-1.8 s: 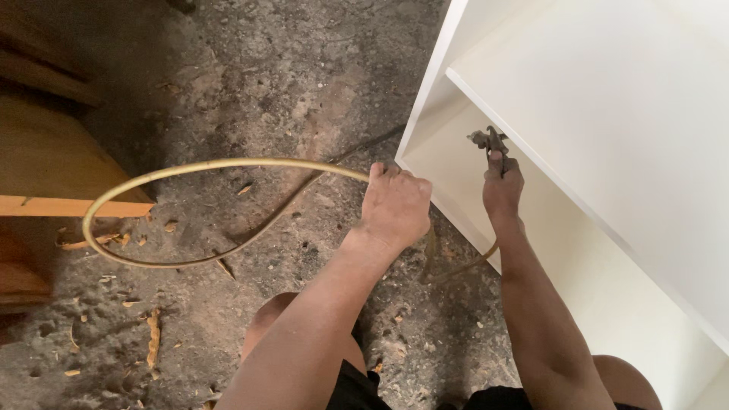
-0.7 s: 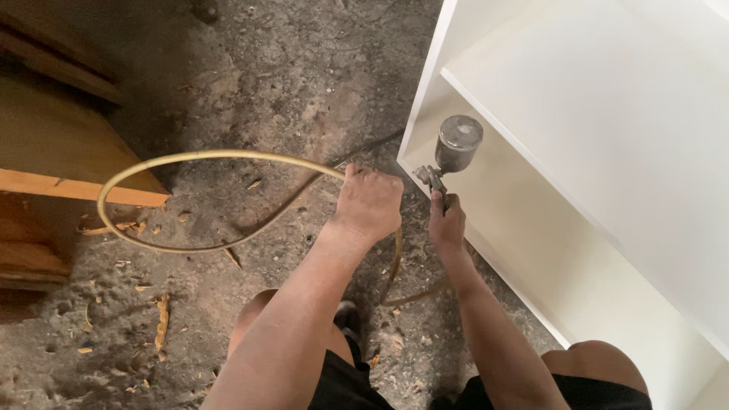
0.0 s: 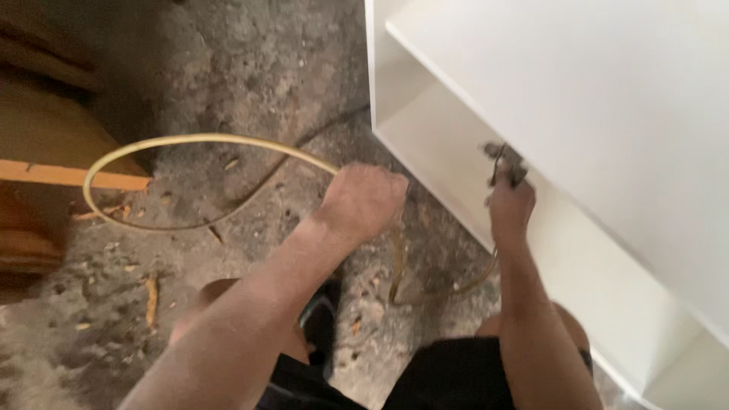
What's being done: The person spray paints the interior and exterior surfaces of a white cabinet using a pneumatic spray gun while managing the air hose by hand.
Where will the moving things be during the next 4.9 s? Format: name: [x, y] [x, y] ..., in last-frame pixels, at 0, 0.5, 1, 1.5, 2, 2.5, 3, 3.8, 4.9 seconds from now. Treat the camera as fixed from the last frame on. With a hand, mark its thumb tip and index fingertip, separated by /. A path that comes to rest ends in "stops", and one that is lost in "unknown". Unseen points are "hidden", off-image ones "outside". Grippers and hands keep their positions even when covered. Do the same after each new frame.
metal spray gun with paint cup: [507, 161] [562, 170] [545, 178] [573, 194] [549, 176] [529, 146] [523, 137] [513, 122] [415, 210]
yellow air hose: [216, 138] [240, 142] [259, 96] [268, 70] [281, 69] [288, 59] [288, 59] [282, 57] [326, 83]
left hand: [390, 200]/[380, 198] [437, 217]/[412, 209] [420, 200]/[418, 194] [410, 204]/[409, 184] [416, 204]/[415, 184] [413, 190]/[416, 179] [412, 194]/[413, 183] [410, 190]/[412, 182] [438, 211]/[440, 152]
right hand: [505, 157]/[494, 171] [586, 153]/[575, 158] [554, 189]/[529, 213] [585, 194]/[561, 210] [558, 181]/[537, 199] [538, 145]/[524, 163] [549, 130]/[539, 137] [521, 123]/[511, 144] [392, 244]/[405, 230]

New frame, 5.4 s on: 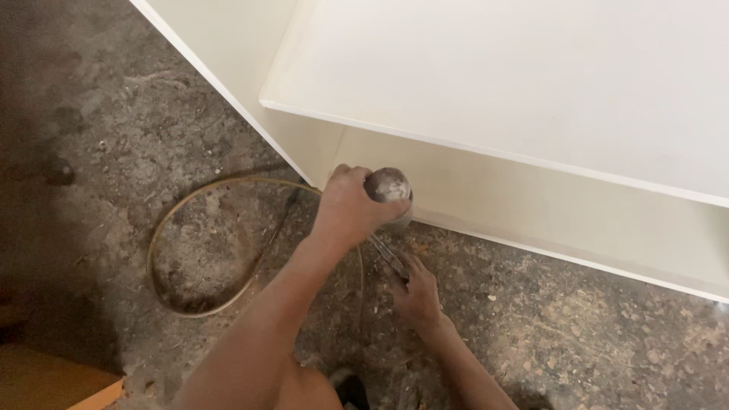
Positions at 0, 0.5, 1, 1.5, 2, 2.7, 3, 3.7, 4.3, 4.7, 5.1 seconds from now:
metal spray gun with paint cup: [385, 228] [387, 232] [384, 232] [381, 225] [374, 230] [366, 230] [367, 231] [367, 235] [384, 210] [404, 218] [405, 220]
left hand: [405, 208]/[370, 186] [401, 225]/[369, 179] [404, 214]/[363, 180] [399, 210]/[361, 176] [375, 216]/[345, 187] [366, 214]/[346, 190] [360, 216]/[346, 190] [366, 219]/[367, 175] [392, 227]/[387, 241] [404, 252]/[399, 256] [408, 243]/[405, 246]
right hand: [388, 269]/[395, 250] [388, 271]/[395, 251] [386, 268]/[393, 248] [390, 265]/[397, 243] [384, 270]/[388, 249] [380, 272]/[386, 247] [381, 273]/[381, 250] [383, 274]/[382, 259] [384, 260]/[386, 240] [420, 201]/[443, 168] [406, 197]/[422, 167]

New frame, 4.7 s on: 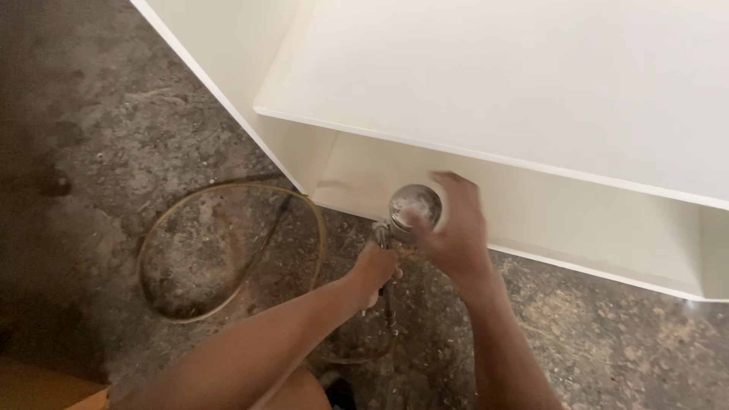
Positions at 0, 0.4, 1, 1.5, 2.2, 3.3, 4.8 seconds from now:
metal spray gun with paint cup: [399, 228] [398, 228] [413, 221] [404, 234] [438, 219] [714, 247] [722, 268]
yellow air hose: [226, 186] [226, 186] [226, 186] [226, 186] [226, 186] [361, 232] [374, 225]
left hand: [399, 260]/[393, 264] [402, 250]/[399, 254] [406, 248]/[404, 252] [394, 215]/[397, 247] [418, 206]/[411, 235] [488, 309]/[488, 308] [499, 309]/[488, 295]
right hand: [410, 208]/[432, 177] [397, 204]/[413, 177] [424, 220]/[440, 162] [393, 243]/[430, 181] [409, 260]/[417, 233] [725, 260]/[691, 286] [714, 276]/[691, 300]

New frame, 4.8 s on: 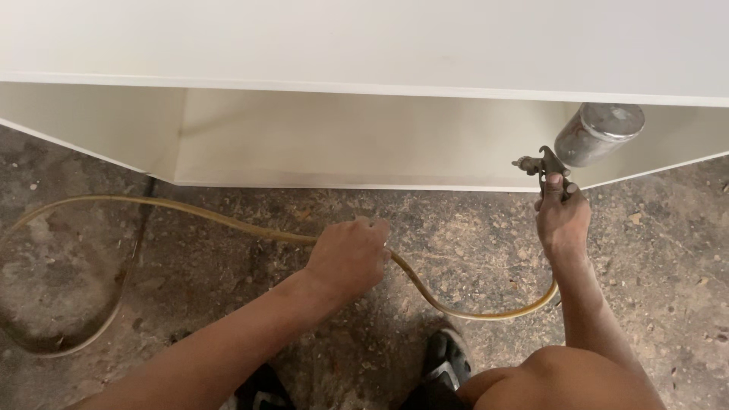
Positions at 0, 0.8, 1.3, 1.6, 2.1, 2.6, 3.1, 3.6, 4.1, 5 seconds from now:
metal spray gun with paint cup: [562, 163] [518, 184] [544, 196] [596, 207] [566, 203] [450, 180] [487, 169] [351, 169] [392, 177] [390, 170]
yellow air hose: [188, 208] [193, 221] [200, 225] [221, 233] [219, 235] [175, 230] [72, 294] outside outside outside
left hand: [386, 253]/[375, 241] [384, 267]/[378, 258] [387, 279]/[381, 274] [396, 286]/[393, 280] [390, 286]/[385, 277] [368, 284]/[363, 272] [244, 323]/[239, 324] [221, 234]/[204, 237] [243, 228]/[234, 233] [238, 224]/[229, 226]
right hand: [556, 172]/[544, 196] [517, 202]/[514, 222] [539, 216]/[537, 236] [588, 222]/[579, 244] [557, 217]/[547, 235] [451, 208]/[460, 215] [490, 191]/[485, 211] [349, 188]/[363, 202] [388, 193]/[389, 217] [379, 182]/[393, 189]

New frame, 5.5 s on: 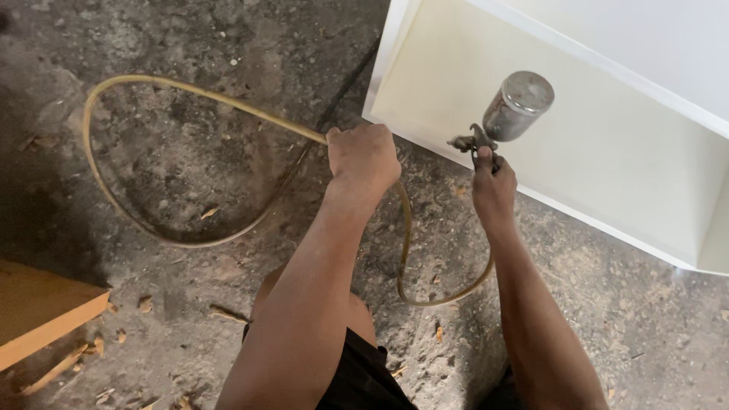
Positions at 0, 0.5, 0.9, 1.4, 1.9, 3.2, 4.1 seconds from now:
metal spray gun with paint cup: [490, 134] [495, 128] [496, 129] [444, 101] [471, 138] [532, 200] [496, 175]
yellow air hose: [211, 95] [205, 95] [205, 94] [206, 90] [213, 88] [318, 109] [322, 98]
left hand: [383, 164]/[376, 165] [386, 163]/[379, 165] [382, 159]/[377, 156] [379, 154]/[376, 153] [380, 158]/[375, 155] [480, 213]/[482, 204] [490, 204]/[490, 183]
right hand: [483, 146]/[483, 165] [493, 141]/[486, 162] [490, 140]/[481, 163] [443, 117]/[439, 140] [463, 159]/[464, 178] [502, 233]/[499, 239] [472, 215]/[466, 208]

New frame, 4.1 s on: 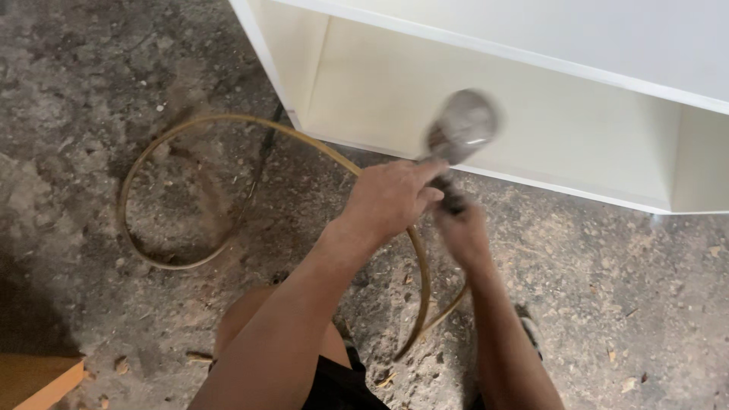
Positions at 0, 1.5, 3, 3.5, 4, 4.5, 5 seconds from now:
metal spray gun with paint cup: [447, 162] [464, 35] [429, 13] [407, 5] [387, 9] [431, 83] [459, 68]
yellow air hose: [251, 118] [143, 108] [127, 122] [124, 122] [114, 124] [110, 130] [108, 127]
left hand: [438, 192]/[437, 171] [357, 106]/[342, 111] [336, 93]/[315, 105] [335, 95]/[313, 109] [327, 96]/[306, 109] [322, 98]/[303, 112] [328, 97]/[308, 109]
right hand: [436, 204]/[431, 198] [484, 28]/[461, 68] outside/[426, 32] outside/[407, 28] outside/[387, 41] outside outside

